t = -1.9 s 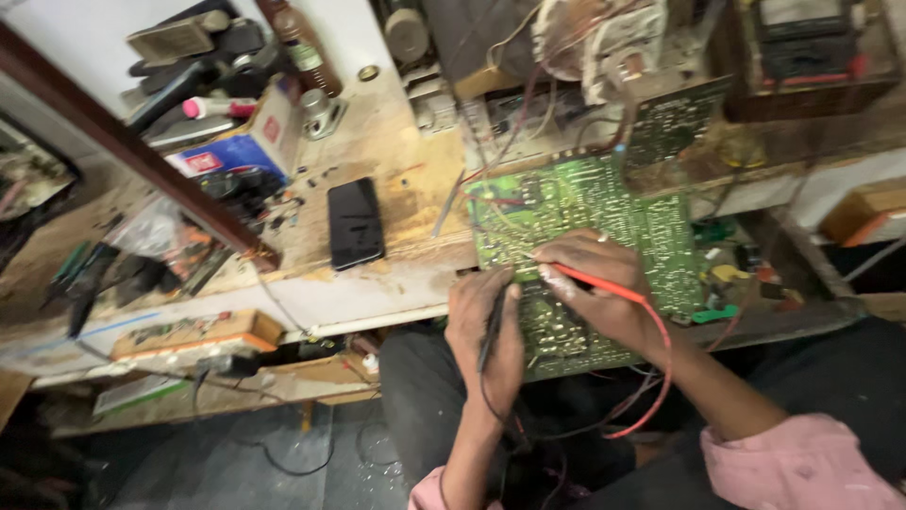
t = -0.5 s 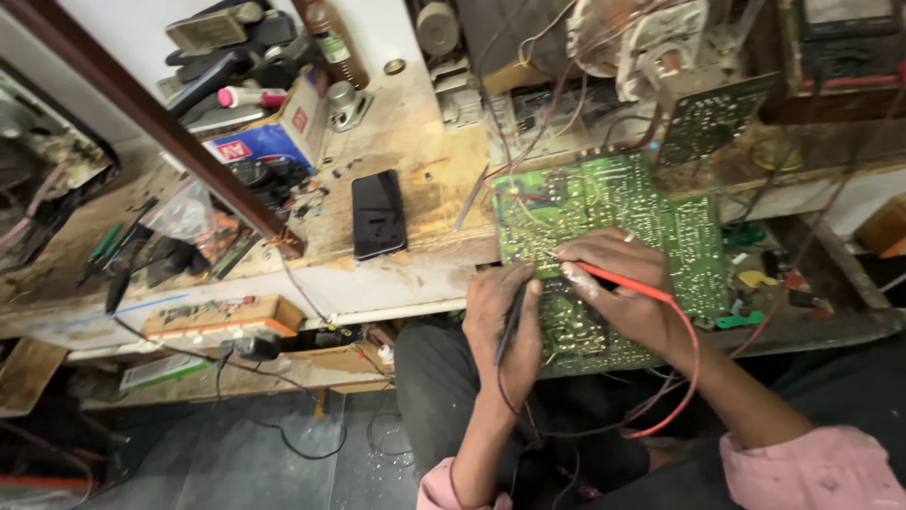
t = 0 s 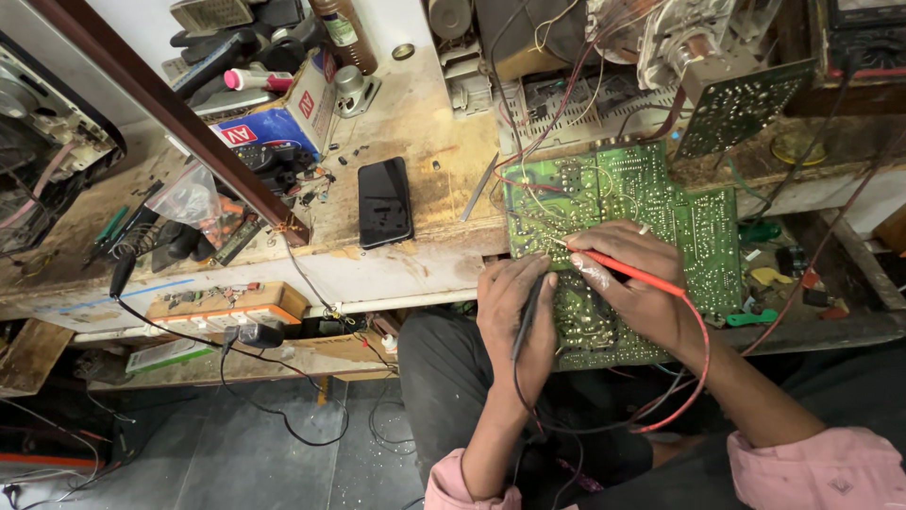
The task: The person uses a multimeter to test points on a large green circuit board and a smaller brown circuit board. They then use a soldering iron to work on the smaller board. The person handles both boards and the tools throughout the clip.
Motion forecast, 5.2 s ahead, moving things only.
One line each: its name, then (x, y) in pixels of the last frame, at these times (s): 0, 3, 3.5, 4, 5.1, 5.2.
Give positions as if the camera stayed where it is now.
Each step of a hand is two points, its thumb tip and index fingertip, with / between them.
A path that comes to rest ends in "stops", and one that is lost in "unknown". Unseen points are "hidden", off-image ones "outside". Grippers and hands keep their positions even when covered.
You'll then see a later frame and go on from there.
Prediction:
right hand: (576, 262)/(573, 241) outside unknown

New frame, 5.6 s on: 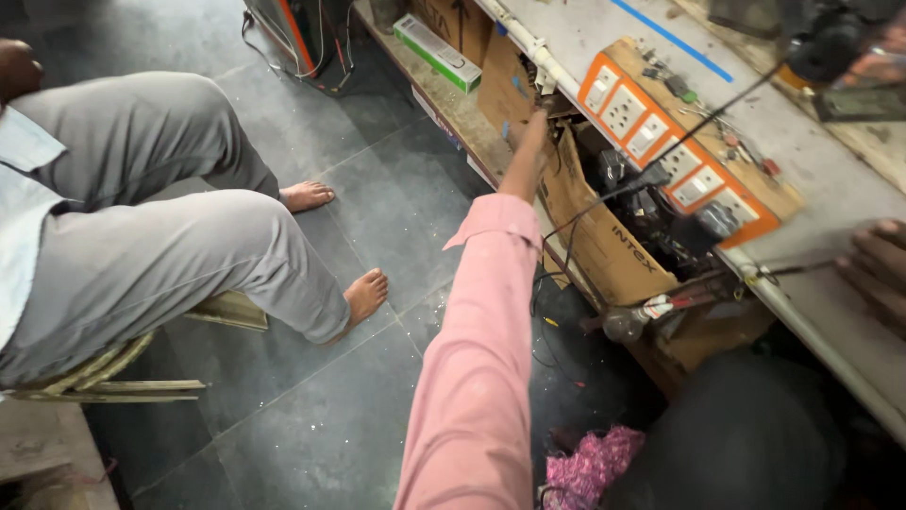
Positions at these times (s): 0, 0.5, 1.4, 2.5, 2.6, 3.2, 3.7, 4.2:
smaller brown circuit board with green underside: hidden hidden (502, 137) (454, 415) outside outside outside outside
left hand: (553, 80)/(545, 93) (550, 52)/(552, 77) (450, 147)/(451, 142) (308, 339)/(292, 341) (356, 396)/(347, 380) (623, 435)/(593, 392) (589, 455)/(575, 469) (601, 458)/(576, 478)
right hand: (843, 295)/(816, 252) (870, 338)/(850, 294) (831, 322)/(804, 279) outside outside outside outside outside

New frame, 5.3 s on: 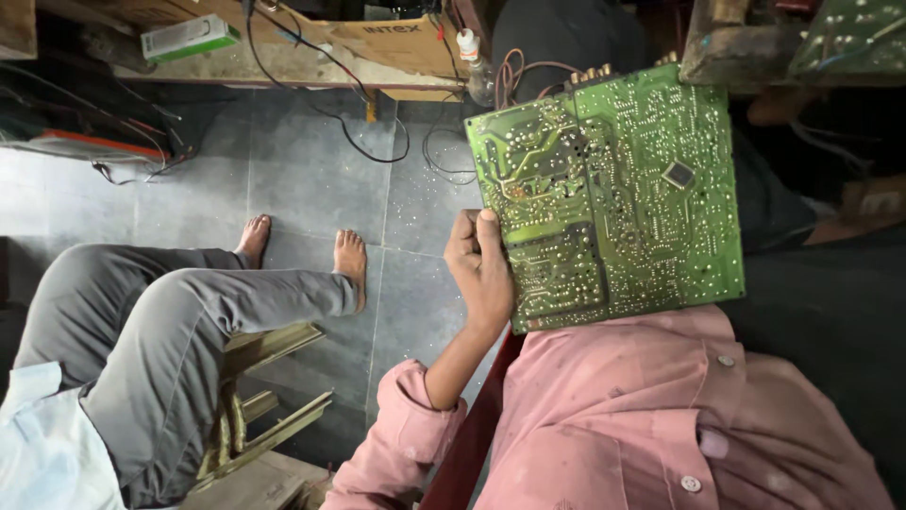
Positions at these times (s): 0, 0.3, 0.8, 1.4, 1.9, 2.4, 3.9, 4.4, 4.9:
red multimeter probe: (891, 355) (872, 366) (635, 246) (696, 276) outside outside (784, 243) (788, 256) (837, 245)
black multimeter probe: hidden hidden (629, 214) (623, 291) (894, 298) outside (737, 139) (761, 196) (531, 154)
smaller brown circuit board with green underside: (609, 198) (602, 197) (612, 190) (612, 190) (603, 200) (545, 208) (637, 207) (658, 196) (658, 197)
left hand: (483, 213)/(495, 234) (474, 208)/(487, 233) (476, 236)/(475, 230) (564, 327)/(566, 284) (502, 207)/(474, 170) (463, 180)/(423, 110) (573, 45)/(582, 43) (644, 252)/(654, 181) (533, 139)/(489, 117)
right hand: (771, 415)/(762, 384) (764, 356)/(758, 332) (592, 270)/(584, 252) (644, 307)/(626, 271) outside outside (774, 185)/(756, 122) (766, 221)/(730, 181) outside/(783, 169)

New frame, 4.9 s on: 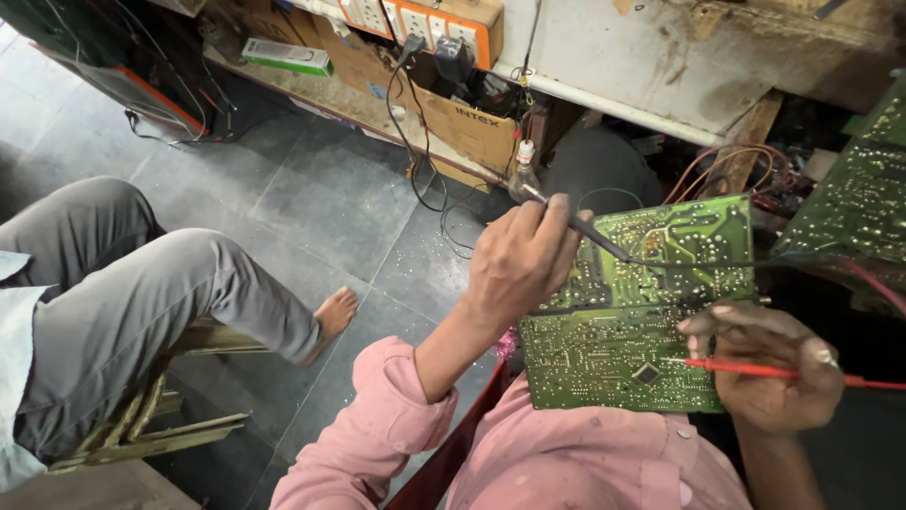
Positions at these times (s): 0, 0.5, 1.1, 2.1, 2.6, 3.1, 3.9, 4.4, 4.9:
red multimeter probe: (757, 370) (747, 366) (779, 396) (904, 428) (770, 265) (766, 270) stops
black multimeter probe: (583, 229) (597, 264) (591, 251) (612, 300) (623, 319) (617, 315) stops
left hand: (584, 222)/(562, 197) (604, 250)/(596, 226) (617, 232)/(608, 203) (633, 279)/(642, 252) (645, 297)/(656, 265) (636, 296)/(654, 268) (633, 300)/(652, 272) stops
right hand: (816, 347)/(729, 308) (814, 343)/(750, 312) (814, 359)/(792, 292) (901, 455)/outside (716, 252)/(718, 223) (707, 254)/(709, 230) (705, 257)/(709, 236) stops

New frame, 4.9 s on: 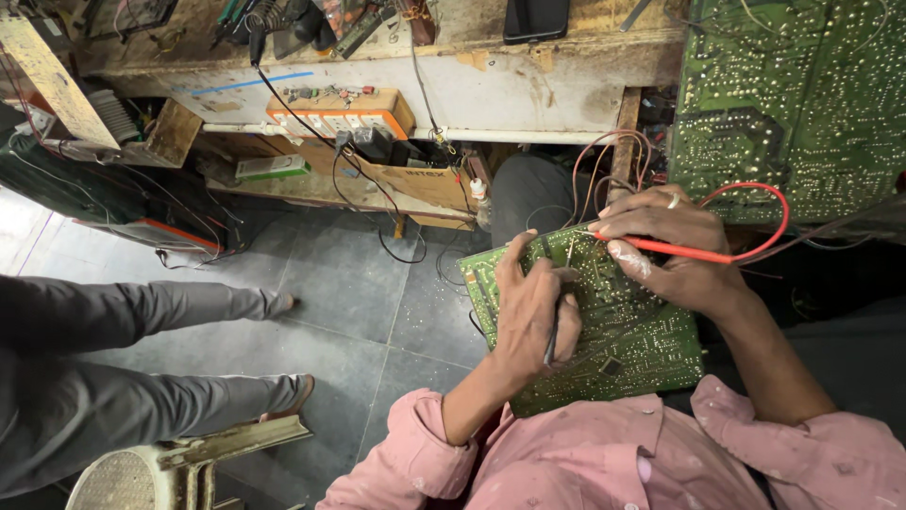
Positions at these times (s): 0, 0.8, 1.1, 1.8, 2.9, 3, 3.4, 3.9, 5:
red multimeter probe: (665, 248) (666, 249) (668, 249) (647, 250) (663, 251) (663, 250) (664, 253) (666, 253) (655, 251)
black multimeter probe: (553, 322) (553, 322) (554, 322) (535, 305) (549, 319) (552, 321) (553, 322) (551, 322) (540, 326)
left hand: (564, 299)/(567, 274) (565, 300)/(568, 275) (565, 299)/(569, 274) (545, 293)/(548, 269) (559, 297)/(565, 272) (560, 297)/(566, 271) (561, 298)/(566, 274) (562, 298)/(566, 274) (553, 300)/(555, 272)

